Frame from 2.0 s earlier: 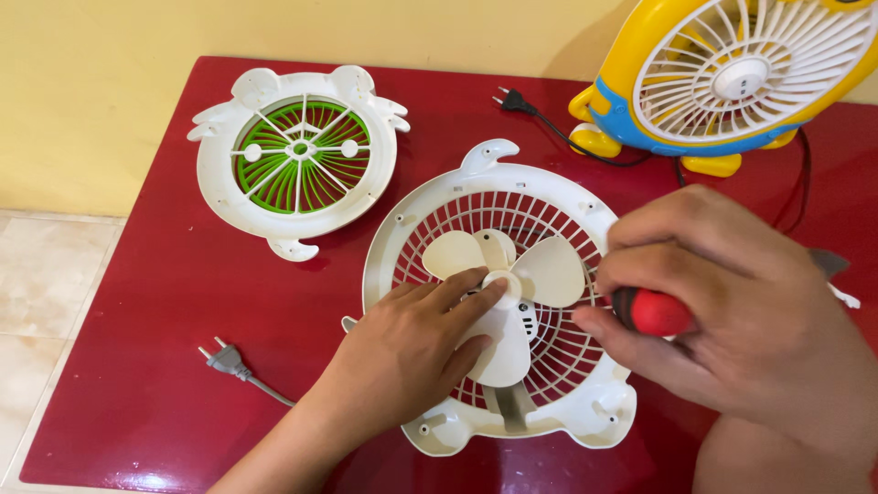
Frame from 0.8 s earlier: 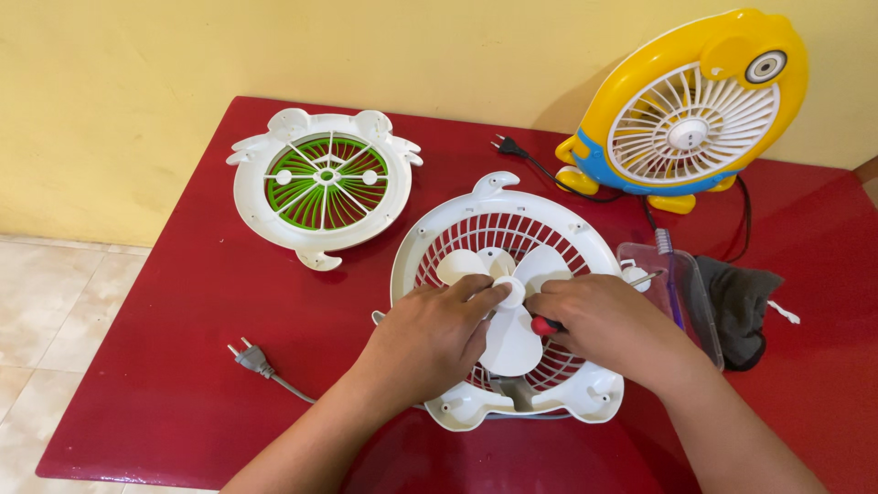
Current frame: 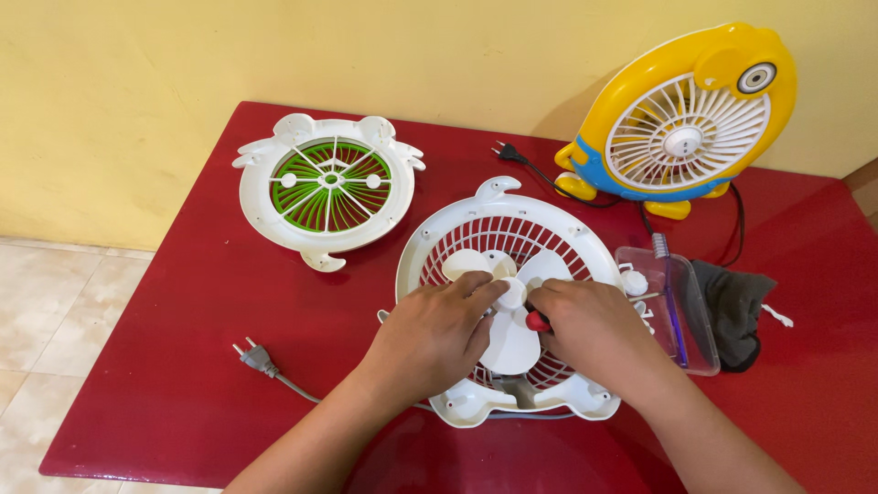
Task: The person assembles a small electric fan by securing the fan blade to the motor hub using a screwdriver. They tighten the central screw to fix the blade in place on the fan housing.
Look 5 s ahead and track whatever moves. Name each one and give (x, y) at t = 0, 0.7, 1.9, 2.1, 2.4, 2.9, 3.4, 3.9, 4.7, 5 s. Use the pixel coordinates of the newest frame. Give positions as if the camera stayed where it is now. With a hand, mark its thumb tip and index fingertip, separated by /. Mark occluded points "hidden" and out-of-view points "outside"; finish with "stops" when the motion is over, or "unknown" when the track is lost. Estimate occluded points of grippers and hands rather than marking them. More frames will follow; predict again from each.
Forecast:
red and black screwdriver: (536, 321) (531, 321) (536, 317) (534, 316) (532, 315) (530, 313) (529, 315) (527, 315) (529, 315) (618, 268)
right hand: (547, 336)/(537, 311) (543, 329)/(543, 317) (546, 334)/(533, 305) (546, 334)/(536, 309) (546, 330)/(536, 309) (547, 328)/(540, 312) (543, 330)/(536, 309) (541, 328)/(537, 310) (539, 334)/(533, 310) (589, 287)/(591, 268)

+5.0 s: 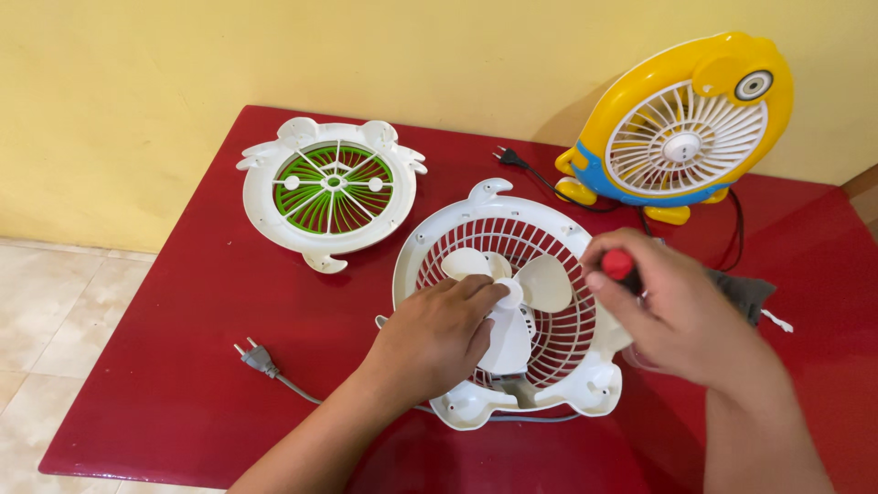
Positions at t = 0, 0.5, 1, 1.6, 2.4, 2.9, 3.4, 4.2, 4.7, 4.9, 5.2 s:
red and black screwdriver: (619, 269) (613, 266) (605, 268) (590, 269) (588, 275) (589, 276) (584, 272) (592, 268) (585, 276) stops
white three-blade fan propeller: (506, 295) (511, 289) (511, 289) (512, 290) (513, 287) (513, 283) (531, 282) (520, 314) stops
left hand: (489, 329)/(501, 293) (486, 332)/(503, 289) (485, 333)/(505, 288) (491, 333)/(505, 289) (492, 332)/(504, 288) (490, 328)/(504, 283) (530, 310)/(551, 251) (572, 298)/(580, 256) (567, 307)/(579, 274) (556, 307)/(572, 278) (564, 308)/(570, 288)
right hand: (590, 287)/(592, 268) (589, 276)/(610, 245) (572, 281)/(598, 251) (563, 282)/(584, 256) (569, 273)/(593, 248) (595, 301)/(590, 260) (585, 282)/(589, 244) (573, 269)/(601, 243) (572, 291)/(590, 258) (569, 303)/(583, 253) (576, 297)/(578, 261)

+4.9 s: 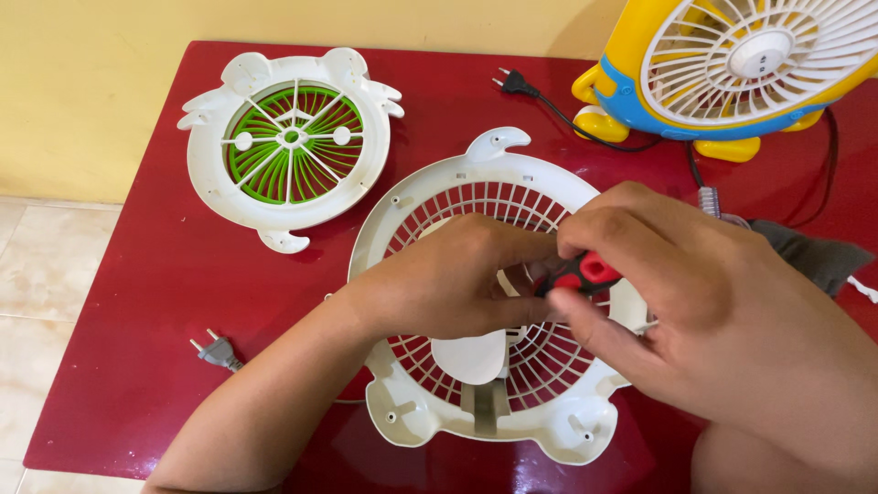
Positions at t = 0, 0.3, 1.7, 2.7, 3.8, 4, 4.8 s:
red and black screwdriver: (576, 274) (579, 280) (562, 234) (523, 190) stops
left hand: (543, 317)/(566, 275) (551, 320)/(562, 291) (539, 271)/(542, 256) (508, 228)/(498, 215) stops
right hand: (557, 316)/(578, 248) (565, 313)/(568, 262) (615, 256)/(630, 221) (534, 327)/(527, 310) (540, 332)/(514, 308) (521, 325)/(514, 303) (513, 323)/(511, 301)

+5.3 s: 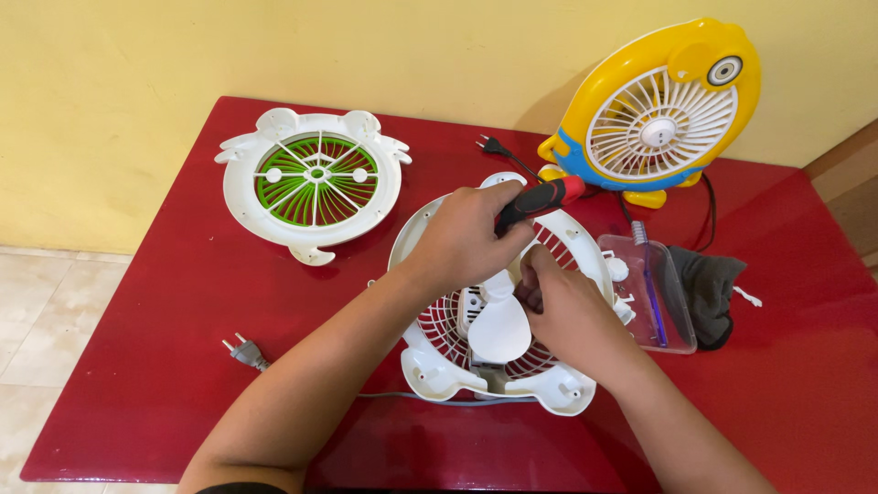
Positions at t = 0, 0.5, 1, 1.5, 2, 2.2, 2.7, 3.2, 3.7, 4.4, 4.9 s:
red and black screwdriver: (534, 202) (534, 202) (536, 202) (537, 201) (532, 205) (533, 207) (555, 252) (582, 207) (560, 205) (574, 173) (581, 177)
white fan housing with grille and cord: (499, 292) (499, 292) (499, 292) (499, 292) (499, 292) (499, 292) (498, 290) (498, 294) (498, 286) (507, 206) (517, 209)
white three-blade fan propeller: (498, 290) (498, 290) (498, 290) (498, 290) (498, 290) (498, 290) (498, 290) (498, 290) (498, 290) (519, 207) (522, 213)
left hand: (526, 229)/(510, 221) (526, 230)/(510, 220) (525, 229)/(513, 223) (526, 229)/(514, 225) (527, 232)/(517, 219) (526, 235)/(518, 224) (547, 272)/(541, 257) (495, 228)/(494, 171) (449, 179)/(439, 194) (457, 134)/(447, 140) (496, 197)/(477, 145)
right hand: (506, 305)/(529, 283) (511, 303)/(526, 281) (510, 311)/(522, 280) (515, 303)/(514, 267) (607, 273)/(630, 248) (660, 279)/(675, 257) (604, 267)/(611, 211) (567, 209)/(585, 189) (547, 212)/(559, 187) (564, 185)/(581, 151) (577, 195)/(589, 154)

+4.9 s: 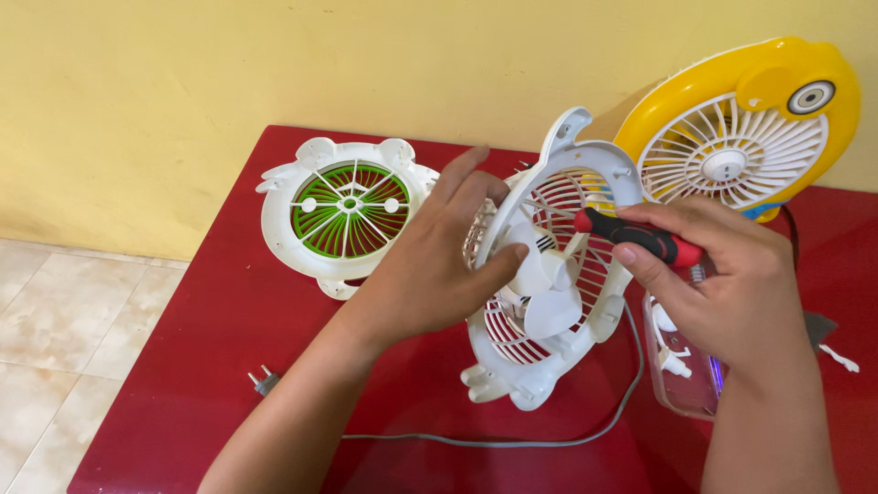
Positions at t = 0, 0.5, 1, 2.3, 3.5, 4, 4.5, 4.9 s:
red and black screwdriver: (620, 233) (618, 248) (595, 297) (565, 312) (543, 325) (583, 296) hidden hidden
white fan housing with grille and cord: (549, 261) (552, 266) (548, 323) (547, 327) (542, 337) (544, 354) (542, 328) (541, 325)
white three-blade fan propeller: (549, 274) (557, 273) (552, 317) (556, 340) (551, 345) (547, 351) (554, 348) (560, 353)
left hand: (522, 254)/(503, 196) (494, 262)/(499, 187) (479, 257)/(490, 239) (511, 352)/(551, 287) (509, 371)/(555, 278) (555, 348)/(588, 242) (563, 327)/(599, 302) (565, 347)/(590, 335)
right hand: (615, 253)/(629, 209) (614, 275)/(622, 227) (579, 306)/(586, 284) (549, 338)/(550, 301) (545, 318)/(575, 296) (569, 331)/(591, 255) (561, 373)/(556, 320) (574, 348)/(553, 302)

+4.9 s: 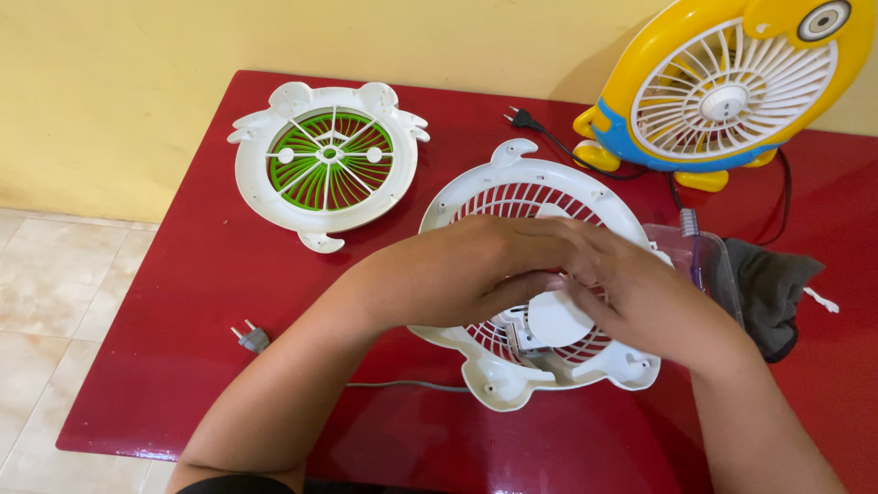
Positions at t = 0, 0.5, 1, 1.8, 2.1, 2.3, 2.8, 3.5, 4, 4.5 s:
red and black screwdriver: hidden hidden hidden (553, 245) (569, 240) (548, 263) (554, 243) (572, 256) (558, 236) (567, 250)
white three-blade fan propeller: (554, 302) (548, 299) (548, 298) (548, 302) (549, 304) (543, 309) (543, 328) (543, 330) (545, 300) (547, 330)
left hand: (561, 293)/(586, 280) (557, 288)/(573, 272) (541, 284)/(565, 264) (589, 246)/(556, 225) (582, 264)/(587, 248) (561, 292)/(572, 273) (609, 280)/(576, 231) (609, 272)/(582, 245) (565, 254)/(577, 239) (597, 277)/(582, 243)
right hand: (567, 297)/(547, 252) (527, 325)/(518, 229) (526, 324)/(533, 260) (534, 327)/(533, 260) (527, 326)/(533, 238) (528, 328)/(521, 252) (521, 321)/(530, 250) (522, 314)/(523, 253) (517, 327)/(519, 250) (523, 320)/(537, 241)

